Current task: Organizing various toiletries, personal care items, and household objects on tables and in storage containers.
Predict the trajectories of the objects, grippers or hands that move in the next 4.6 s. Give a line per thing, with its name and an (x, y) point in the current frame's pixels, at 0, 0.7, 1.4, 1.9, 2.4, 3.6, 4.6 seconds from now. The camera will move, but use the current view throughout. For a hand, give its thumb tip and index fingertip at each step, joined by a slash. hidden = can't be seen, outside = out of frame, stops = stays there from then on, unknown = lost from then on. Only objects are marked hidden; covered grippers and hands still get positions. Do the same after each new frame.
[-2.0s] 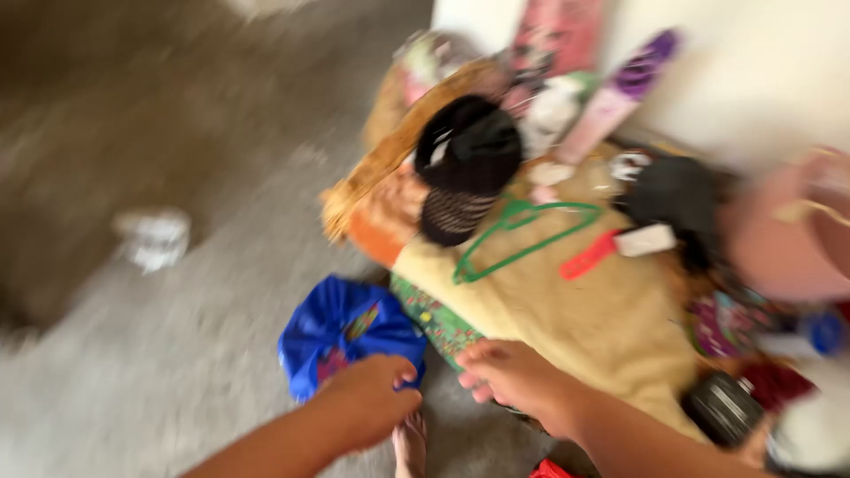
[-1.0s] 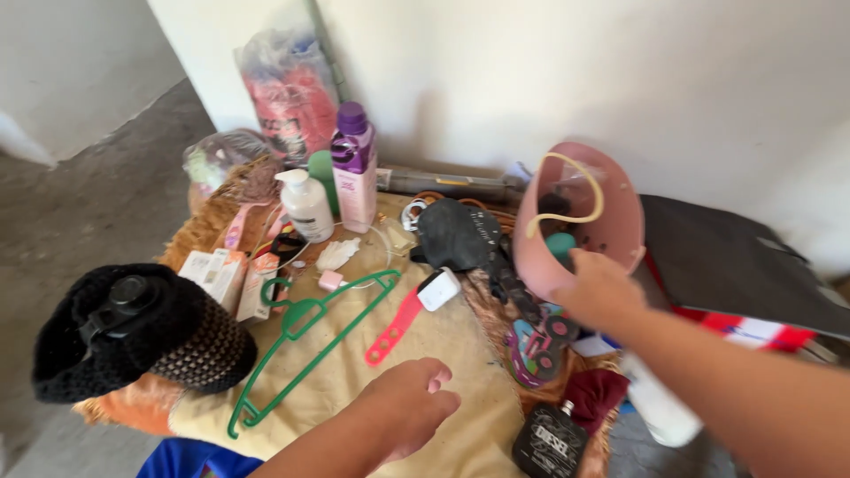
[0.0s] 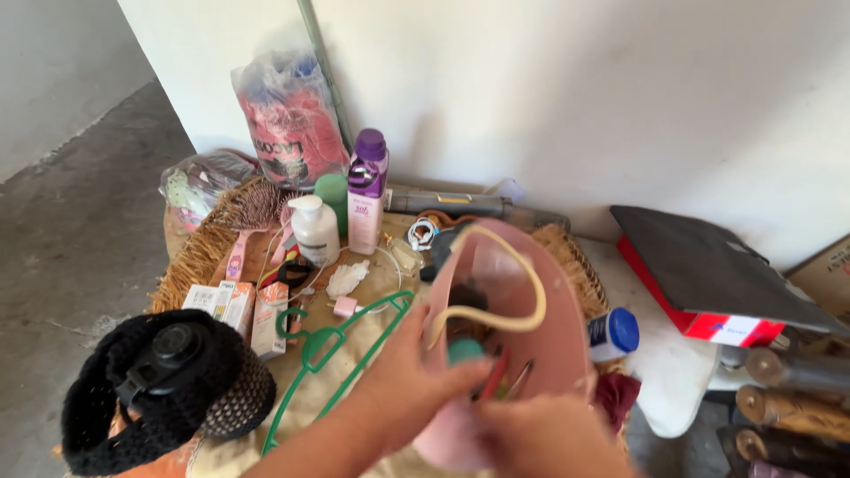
pink plastic basket with cream handles: (505, 345) (422, 440) (441, 416) (450, 411) (448, 405) (442, 422) (445, 425)
small clear plastic bag with dark contents: hidden (472, 356) (520, 309) (503, 306) (410, 381) hidden (477, 446)
wooden Welcome Home key-shaped sign: (510, 259) (510, 259) (510, 259) (510, 259) (510, 259) (507, 310) (470, 316)
left hand: (471, 367)/(427, 310) (354, 405)/(345, 411) (329, 345)/(335, 363) (331, 345)/(321, 372) (344, 363)/(329, 384) (410, 428)/(357, 390) outside/(448, 458)
right hand: (502, 450)/(479, 418) (491, 408)/(479, 361) (545, 274)/(536, 264) (514, 295)/(494, 279) (486, 311)/(466, 299) (567, 292)/(556, 269) (530, 270)/(503, 263)

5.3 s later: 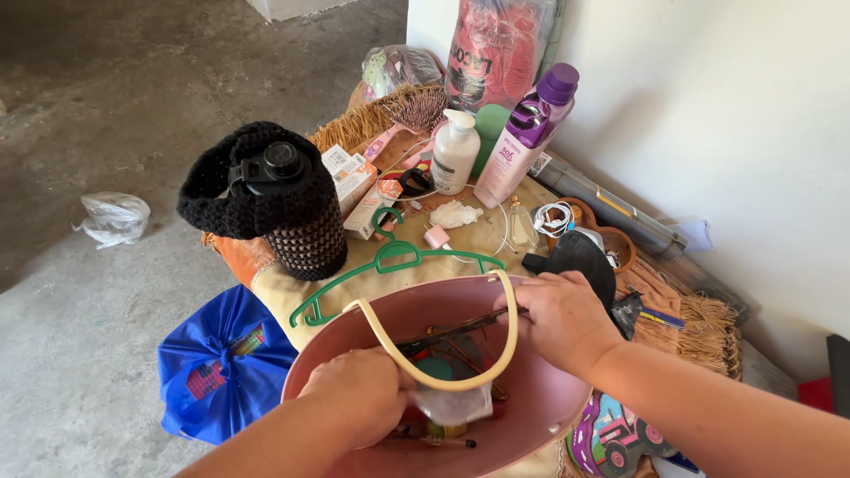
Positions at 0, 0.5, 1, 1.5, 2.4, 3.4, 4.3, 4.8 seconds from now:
small clear plastic bag with dark contents: (449, 401) (434, 356) (434, 435) (434, 435) (421, 395) (390, 375) (392, 342) (393, 337)
wooden Welcome Home key-shaped sign: (458, 329) (476, 317) (391, 366) (510, 353) (463, 359) (488, 357) (477, 350) (478, 339)
small yellow and red toy: hidden hidden hidden hidden (475, 358) outside stops
left hand: (408, 391)/(397, 390) (389, 347)/(377, 348) (362, 426)/(371, 418) (358, 411)/(380, 401) (386, 390)/(385, 387) (369, 349)/(363, 337) (363, 304)/(353, 309) (362, 297)/(356, 300)
right hand: (508, 319)/(501, 309) (496, 372)/(489, 357) (421, 341)/(424, 340) (412, 346)/(420, 348) (478, 378)/(492, 357) (456, 425)/(453, 418) (491, 423)/(482, 418) (434, 424)/(440, 407)

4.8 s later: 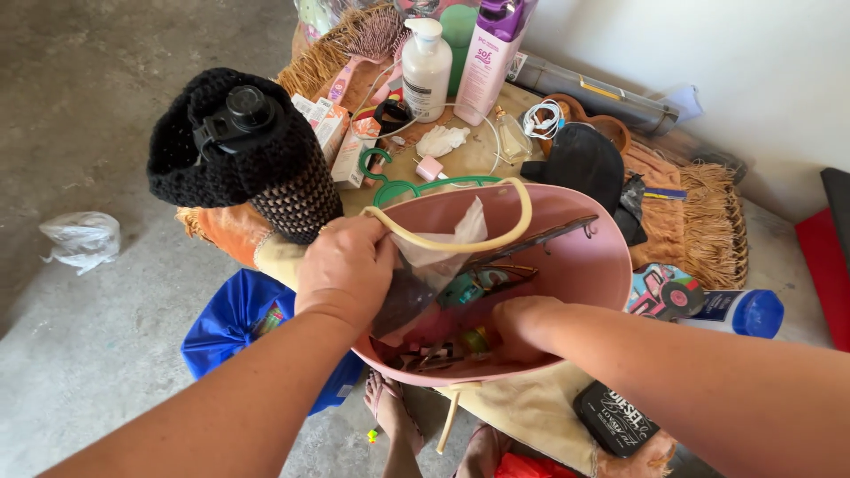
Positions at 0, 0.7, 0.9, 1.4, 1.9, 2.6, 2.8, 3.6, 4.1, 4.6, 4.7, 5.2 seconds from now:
pink plastic basket with cream handles: (485, 283) (480, 281) (487, 281) (491, 290) (479, 285) (455, 282) (453, 284) stops
small clear plastic bag with dark contents: (425, 268) (426, 267) (428, 271) (437, 284) (430, 305) (485, 327) stops
wooden Welcome Home key-shaped sign: (511, 248) (510, 247) (514, 247) (532, 241) (526, 240) (483, 265) stops
black and clear pen: hidden hidden hidden hidden (452, 336) (579, 387) (560, 378) (575, 371) stops
white jar with blue lid: (737, 313) (737, 313) (737, 313) (737, 313) (737, 313) (737, 313) (737, 313) (728, 303) (643, 310) (598, 309) stops
black rounded pouch: (582, 163) (582, 163) (582, 163) (582, 163) (582, 163) (582, 163) (582, 163) (582, 163) (582, 163) (582, 163) (582, 163) (652, 133)
left hand: (387, 234)/(381, 239) (387, 238)/(382, 240) (391, 238)/(385, 238) (396, 251)/(393, 249) (387, 261)/(393, 231) (381, 243)/(385, 185) (384, 251)/(390, 190) (470, 265)/(444, 279) (556, 306)/(540, 274) (547, 293)/(538, 263) (548, 288)/(535, 261) (520, 184)/(490, 156)
right hand: (486, 339)/(486, 324) (487, 342)/(478, 331) (435, 378)/(408, 349) (452, 365)/(446, 345) (493, 322)/(489, 321) (608, 373)/(589, 369) (590, 355)/(571, 350) (715, 297)/(756, 284) (637, 315)/(668, 273) (641, 237)/(631, 230) (629, 204)/(615, 207) (703, 112)/(729, 55)

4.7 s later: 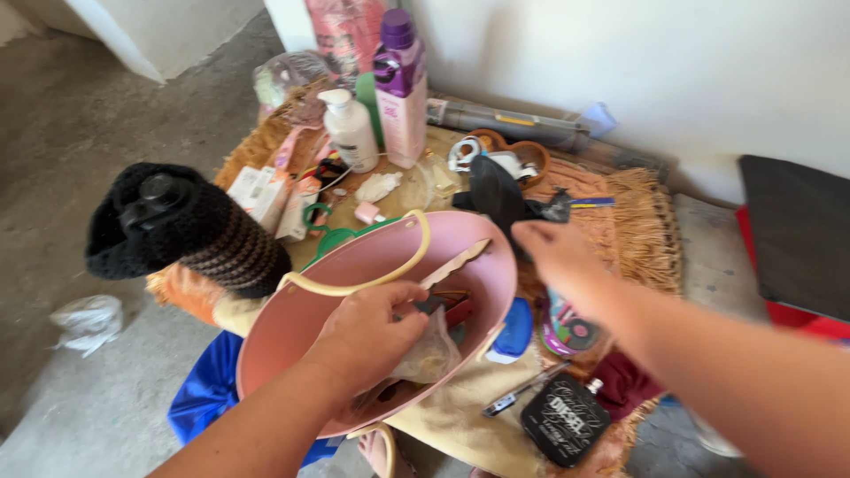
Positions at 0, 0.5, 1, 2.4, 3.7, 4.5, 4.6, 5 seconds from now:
black rounded pouch: (495, 194) (511, 166) (370, 258) (423, 340) stops
small black cloth: (550, 208) (550, 208) (550, 208) (556, 220) (609, 220) (552, 196) (543, 199) (451, 310)
left hand: (420, 319)/(420, 296) (364, 233)/(361, 210) (347, 223)/(371, 223) (422, 308)/(397, 238) (499, 223)/(489, 199) (533, 181)/(534, 175) (507, 184)/(505, 175) (414, 299)/(413, 298)
right hand: (517, 229)/(516, 232) (525, 147)/(530, 99) (403, 261)/(437, 214) (537, 258)/(549, 232) (626, 198)/(616, 195) (611, 161)/(584, 150) (617, 161)/(587, 147) (555, 240)/(540, 229)

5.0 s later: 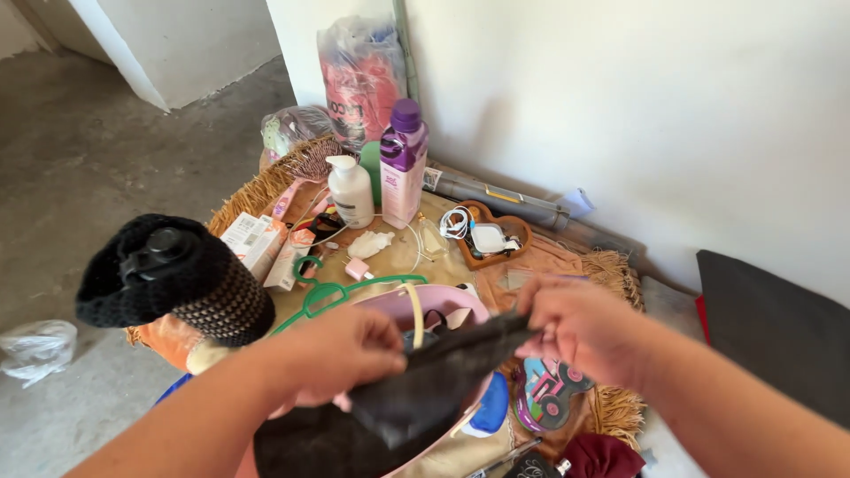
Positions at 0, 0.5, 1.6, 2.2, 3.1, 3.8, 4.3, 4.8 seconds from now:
pink plastic basket with cream handles: (379, 385) (349, 377) (539, 243) (650, 282) (644, 295) (637, 295) stops
small black cloth: (436, 376) (383, 371) (562, 211) (562, 211) (629, 223) (628, 236) (627, 244) (627, 244)
gray wallpaper roll with label: (497, 198) (497, 198) (497, 198) (497, 198) (497, 198) (502, 204) (517, 184) (554, 252)
left hand: (402, 363)/(401, 360) (284, 362)/(284, 344) (458, 264)/(468, 259) (617, 329)/(606, 312) (554, 285)/(543, 274) (441, 248)/(434, 250) (458, 240)/(452, 242) (523, 246)/(517, 257)
right hand: (534, 318)/(522, 307) (405, 386)/(412, 321) (586, 252)/(583, 282) (679, 335)/(663, 325) (624, 272)/(660, 224) (533, 222)/(533, 202) (551, 202)/(558, 197) (603, 309)/(605, 316)

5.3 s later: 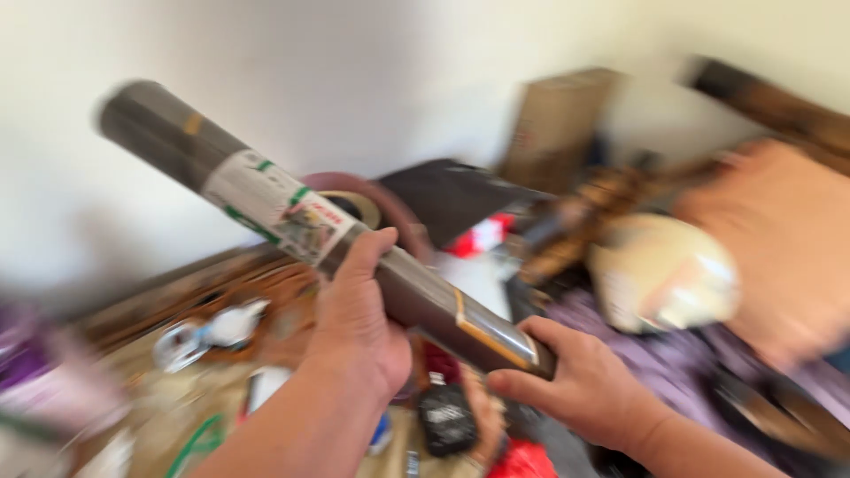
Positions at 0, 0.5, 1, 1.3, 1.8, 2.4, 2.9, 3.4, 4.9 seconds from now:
gray wallpaper roll with label: (332, 239) outside hidden hidden hidden hidden hidden hidden hidden
left hand: (390, 230)/(358, 225) outside unknown
right hand: (491, 379)/(512, 349) outside unknown

